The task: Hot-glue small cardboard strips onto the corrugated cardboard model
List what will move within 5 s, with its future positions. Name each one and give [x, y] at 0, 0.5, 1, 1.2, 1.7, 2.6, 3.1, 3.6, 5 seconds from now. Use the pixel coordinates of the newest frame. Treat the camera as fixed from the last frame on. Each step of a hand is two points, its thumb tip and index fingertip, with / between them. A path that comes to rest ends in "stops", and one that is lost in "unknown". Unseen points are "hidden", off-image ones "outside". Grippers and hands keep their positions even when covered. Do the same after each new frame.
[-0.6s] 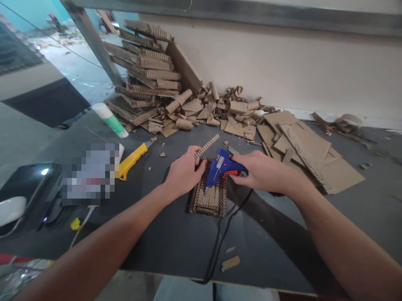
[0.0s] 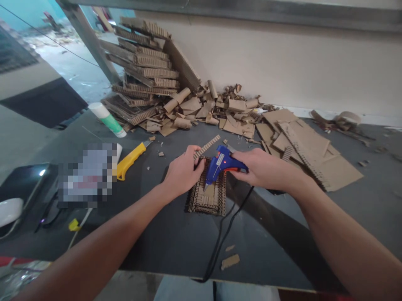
blue hot glue gun: [222, 161] [224, 158] [227, 151] [227, 149] [226, 149] [228, 150] [240, 134] [259, 119] [240, 141]
thin corrugated cardboard strip: [207, 146] [208, 147] [209, 149] [208, 149] [207, 151] [209, 149] [208, 142] [201, 137] [203, 168]
left hand: [201, 161]/[198, 152] [201, 161]/[199, 153] [201, 160]/[201, 157] [202, 161]/[200, 158] [201, 161]/[200, 159] [201, 161]/[199, 159] [200, 154]/[200, 154] [200, 150]/[194, 156] [207, 168]/[207, 163]
right hand: [231, 171]/[235, 170] [233, 168]/[234, 165] [234, 163]/[239, 159] [234, 160]/[240, 158] [242, 159]/[239, 156] [253, 161]/[246, 160] [232, 156]/[251, 148] [242, 138]/[259, 145] [232, 164]/[235, 161]

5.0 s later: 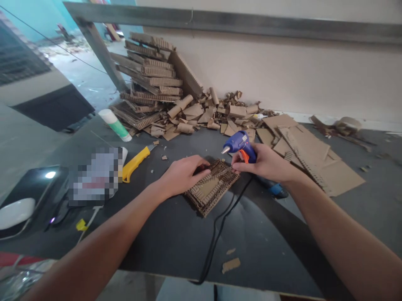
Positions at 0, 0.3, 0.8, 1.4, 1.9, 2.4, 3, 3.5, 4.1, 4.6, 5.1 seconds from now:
blue hot glue gun: [241, 145] [238, 148] [232, 150] [228, 157] [221, 164] [221, 162] [232, 157] [228, 179] [216, 195] [235, 187] [259, 160]
rectangular corrugated cardboard model: [211, 186] [211, 186] [211, 186] [208, 190] [207, 194] [207, 194] [208, 192] [207, 195] [199, 198] [207, 189] [209, 182]
thin corrugated cardboard strip: [205, 171] [204, 171] hidden hidden hidden hidden hidden hidden hidden [213, 174] [214, 166]
left hand: [209, 171]/[208, 167] [209, 171]/[211, 168] [208, 171]/[209, 168] [210, 173]/[207, 170] [206, 180]/[204, 175] [213, 182]/[203, 178] [212, 175]/[207, 172] [210, 175]/[208, 176] [210, 177]/[208, 179] [208, 174]/[206, 174] [206, 165]/[201, 161]
right hand: [233, 168]/[236, 164] [232, 170]/[235, 166] [225, 171]/[233, 164] [218, 172]/[231, 166] [217, 174]/[230, 170] [218, 173]/[225, 167] [227, 171]/[235, 168] [230, 181]/[230, 180] [229, 187]/[221, 188] [229, 178]/[222, 171] [244, 167]/[256, 173]

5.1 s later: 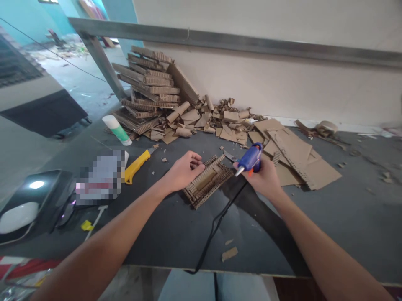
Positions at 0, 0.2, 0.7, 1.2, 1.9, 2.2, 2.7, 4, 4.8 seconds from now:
blue hot glue gun: [251, 159] [247, 174] [224, 194] stops
rectangular corrugated cardboard model: [207, 181] [203, 173] [205, 170] [203, 186] [202, 188] [201, 188] [205, 189] [209, 174] [205, 173]
thin corrugated cardboard strip: [211, 166] [205, 159] [205, 155] hidden hidden hidden hidden hidden hidden
left hand: [204, 165]/[199, 162] [199, 158]/[195, 153] [201, 155]/[197, 153] [208, 166]/[208, 163] [209, 166]/[209, 166] [210, 163]/[209, 165] [209, 185]/[216, 172] [217, 170]/[215, 164] [210, 158]/[209, 159]
right hand: [238, 166]/[249, 171] [238, 186]/[252, 183] [239, 173]/[236, 168] [207, 174]/[207, 179] [206, 177]/[206, 182] [205, 177]/[205, 182] [208, 175]/[204, 181] [221, 159]/[219, 162] [217, 159]/[214, 161]

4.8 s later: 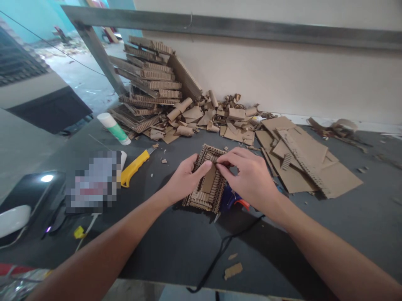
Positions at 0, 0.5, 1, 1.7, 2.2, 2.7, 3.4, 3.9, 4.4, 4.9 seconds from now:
blue hot glue gun: [231, 198] [231, 198] [231, 198] [237, 190] [239, 162] [224, 163] [226, 167] [224, 170] [224, 172] [223, 174]
rectangular corrugated cardboard model: [207, 179] [205, 181] [200, 172] [195, 173] [195, 177] [190, 187] [193, 189] stops
left hand: [214, 162]/[212, 162] [213, 161]/[212, 164] [205, 152]/[205, 156] [195, 152]/[197, 158] [196, 156]/[193, 166] [202, 164]/[191, 176] [205, 166]/[189, 178] [206, 167]/[192, 178] [206, 168]/[193, 180] [207, 170]/[198, 179]
right hand: [222, 163]/[218, 165] [217, 164]/[212, 168] [230, 163]/[229, 165] [244, 197]/[250, 192] [241, 170]/[251, 161] [233, 173]/[233, 157] [232, 173]/[237, 160] [235, 175]/[237, 164] [238, 177]/[236, 165] [237, 178]/[231, 167]

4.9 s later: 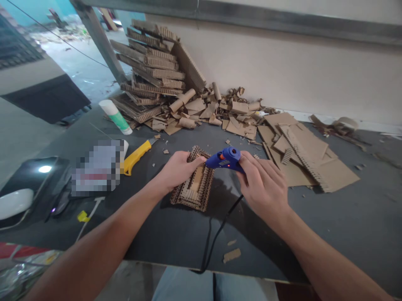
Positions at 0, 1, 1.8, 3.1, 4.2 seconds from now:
blue hot glue gun: [227, 160] [227, 167] [235, 163] hidden [260, 178]
rectangular corrugated cardboard model: [195, 180] [195, 178] [192, 165] [202, 169] [203, 170]
left hand: [209, 160]/[199, 169] [206, 157]/[195, 167] [196, 144]/[187, 158] [204, 149]/[200, 156] [206, 152]/[202, 158]
right hand: [239, 168]/[234, 156] [242, 176]/[235, 164] [238, 170]/[246, 166] [211, 158]/[214, 164] [207, 160]/[214, 171]

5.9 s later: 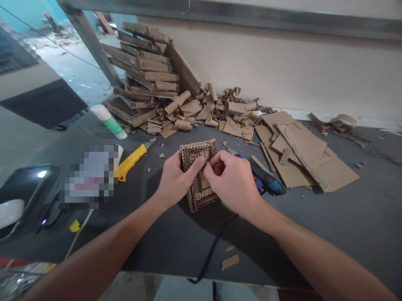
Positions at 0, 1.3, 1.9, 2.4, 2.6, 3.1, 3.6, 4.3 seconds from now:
rectangular corrugated cardboard model: [200, 176] [203, 177] [202, 173] [204, 168] [203, 168] [203, 170] [202, 173] [204, 176]
left hand: [205, 156]/[202, 155] [205, 157]/[201, 159] [206, 160]/[201, 153] [209, 165]/[201, 150] [211, 168]/[201, 150] [214, 171]/[201, 151] stops
right hand: [205, 164]/[214, 174] [212, 165]/[212, 169] [210, 164]/[214, 172] [214, 164]/[213, 166] [215, 163]/[208, 165] [213, 162]/[204, 164] [215, 163]/[205, 167] [215, 163]/[205, 168]

